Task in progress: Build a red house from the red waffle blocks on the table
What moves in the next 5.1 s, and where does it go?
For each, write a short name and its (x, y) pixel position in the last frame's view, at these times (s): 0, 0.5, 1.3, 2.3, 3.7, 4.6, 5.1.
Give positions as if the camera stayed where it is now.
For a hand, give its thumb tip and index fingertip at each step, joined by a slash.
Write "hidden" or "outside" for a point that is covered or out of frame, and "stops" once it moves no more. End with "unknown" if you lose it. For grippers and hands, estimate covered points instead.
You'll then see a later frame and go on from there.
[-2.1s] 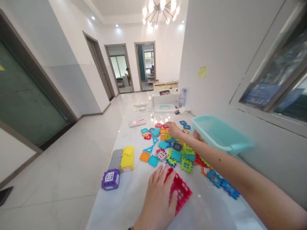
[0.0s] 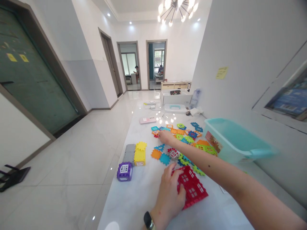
red waffle tile: (179, 132) (197, 144) (198, 171) (198, 170) (204, 165) (197, 177) (199, 179)
red waffle tile: (156, 135) (156, 135) (156, 135) hidden (156, 164) (167, 172) (169, 173)
red waffle tile: (173, 153) (173, 153) (171, 152) hidden (158, 168) hidden hidden
left hand: (179, 187)/(184, 172) (175, 173)/(177, 160) (173, 156)/(173, 149) unknown
right hand: (157, 137)/(159, 135) (193, 147)/(189, 141) (198, 172)/(190, 165) (197, 172)/(191, 168) (205, 164)/(199, 158) (198, 183)/(192, 175) (201, 186)/(193, 178)

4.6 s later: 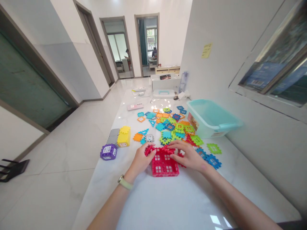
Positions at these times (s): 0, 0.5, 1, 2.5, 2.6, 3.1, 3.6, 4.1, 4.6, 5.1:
red waffle block house: (165, 163) (165, 164) (164, 165) (166, 166) (167, 166) (167, 166) (166, 167) (167, 167) (169, 166) (178, 173)
red waffle tile: (170, 151) (172, 153) (172, 156) (174, 159) (174, 159) (173, 157) (174, 159) (173, 159) (176, 153) (175, 158)
red waffle tile: (149, 151) (150, 151) (150, 152) (153, 153) (153, 153) (153, 153) (152, 153) (152, 154) (154, 155) (160, 164)
left hand: (155, 152)/(156, 147) (155, 152)/(156, 147) (155, 152)/(156, 147) (156, 153)/(159, 149) (157, 153)/(159, 149) (157, 153)/(159, 149) (157, 152)/(159, 149) (157, 152)/(159, 149) (157, 156)/(159, 155) (166, 164)/(168, 163)
right hand: (170, 156)/(166, 150) (173, 158)/(167, 152) (171, 161)/(167, 156) (172, 163)/(168, 155) (172, 162)/(169, 156) (171, 163)/(170, 149) (173, 163)/(169, 159) (173, 165)/(169, 152) (173, 157)/(173, 145) (173, 162)/(170, 155)

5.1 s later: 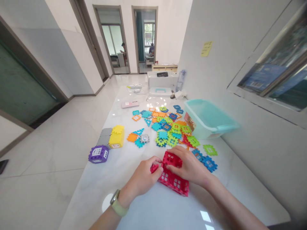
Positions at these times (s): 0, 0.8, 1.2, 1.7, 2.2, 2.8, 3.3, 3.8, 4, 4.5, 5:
red waffle block house: (174, 176) (176, 178) (175, 177) (173, 171) (173, 176) (173, 169) (173, 171) (168, 169) stops
red waffle tile: (171, 159) (170, 167) (169, 166) (167, 158) (167, 159) (167, 159) hidden hidden hidden hidden hidden
red waffle tile: (155, 167) (156, 161) (155, 157) (151, 160) (157, 163) (189, 140) (182, 156) (166, 159) stops
red waffle tile: hidden hidden hidden (148, 162) (152, 164) (147, 157) (140, 160) stops
left hand: (162, 168)/(164, 166) (165, 162)/(165, 159) (164, 161)/(162, 161) (151, 151)/(152, 152) (164, 157)/(164, 155) (152, 159)/(155, 157) (176, 172)/(176, 153) (167, 167)/(169, 151) (165, 165)/(169, 153) (166, 165)/(169, 152) (172, 167)/(170, 150)
right hand: (169, 165)/(167, 158) (171, 173)/(163, 162) (169, 173)/(163, 164) (174, 158)/(169, 151) (167, 169)/(160, 161) (186, 146)/(184, 137) (184, 160)/(179, 152) (174, 166)/(171, 163) (173, 165)/(170, 163) (173, 164)/(173, 165) (176, 162)/(171, 147)

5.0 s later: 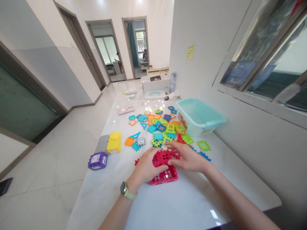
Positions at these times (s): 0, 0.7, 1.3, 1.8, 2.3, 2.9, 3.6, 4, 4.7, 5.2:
red waffle block house: (164, 168) (163, 169) (161, 168) (163, 170) (161, 166) (166, 167) (159, 162) (158, 160) (161, 163) (164, 165)
red waffle tile: hidden hidden hidden hidden hidden hidden (175, 151) (174, 151) (172, 144) (166, 156)
left hand: (167, 166)/(164, 150) (165, 164)/(165, 151) (157, 165)/(162, 150) (158, 165)/(162, 157) (160, 165)/(159, 153) (163, 174)/(158, 148) (161, 183)/(155, 147) (160, 181)/(152, 145) (164, 187)/(158, 150) (166, 185)/(159, 150)
right hand: (169, 161)/(164, 147) (167, 151)/(169, 154) (163, 153)/(162, 153) (158, 155)/(159, 157) (163, 164)/(159, 149) (167, 160)/(159, 155) (176, 152)/(172, 150) (174, 157)/(171, 154) (174, 152)/(168, 144) (169, 161)/(160, 158)

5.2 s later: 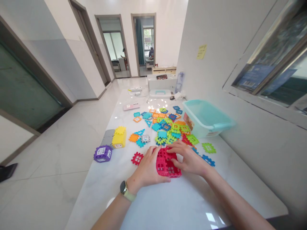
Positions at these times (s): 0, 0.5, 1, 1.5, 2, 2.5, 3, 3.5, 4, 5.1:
red waffle block house: (168, 163) (168, 163) (169, 163) (168, 162) (168, 163) (168, 163) (168, 166) (162, 171) (163, 174) (163, 165)
red waffle tile: (137, 158) (137, 158) (137, 158) (137, 158) (137, 158) (137, 158) (138, 158) (152, 148) (163, 157) (161, 160)
left hand: (170, 183)/(164, 148) (171, 183)/(165, 148) (171, 183)/(165, 149) (171, 181)/(165, 149) (170, 181)/(165, 148) (168, 183)/(162, 147) (142, 163)/(140, 151) (155, 152)/(152, 141) (160, 153)/(157, 149) (160, 161)/(166, 157)
right hand: (174, 159)/(166, 155) (176, 160)/(167, 156) (173, 160)/(166, 156) (174, 160)/(166, 146) (172, 161)/(168, 152) (172, 162)/(168, 151) (173, 163)/(168, 152) (166, 165)/(161, 144) (165, 158)/(161, 151) (171, 158)/(166, 159)

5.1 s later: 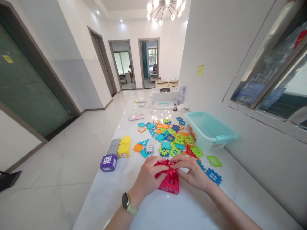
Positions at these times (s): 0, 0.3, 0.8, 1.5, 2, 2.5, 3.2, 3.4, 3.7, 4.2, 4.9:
red waffle block house: (167, 178) (167, 177) (168, 178) (170, 176) (171, 177) (170, 177) (168, 171) (168, 166) (165, 171) (167, 171) (172, 170)
red waffle tile: (166, 169) (169, 172) (171, 173) (172, 169) (171, 169) (171, 167) hidden hidden hidden hidden hidden
left hand: (165, 173)/(171, 169) (164, 170)/(171, 171) (168, 174)/(172, 164) (177, 198)/(167, 153) (178, 199)/(167, 155) (176, 198)/(166, 154) (173, 190)/(167, 155) (175, 188)/(161, 152) (167, 169)/(160, 159) (164, 165)/(160, 161) (168, 170)/(166, 158)
right hand: (176, 170)/(171, 170) (174, 182)/(171, 174) (175, 181)/(172, 171) (173, 175)/(169, 166) (172, 175)/(169, 169) (175, 167)/(169, 161) (174, 165)/(170, 156) (177, 169)/(171, 155) (175, 174)/(169, 158) (176, 166)/(170, 156) (172, 173)/(172, 157)

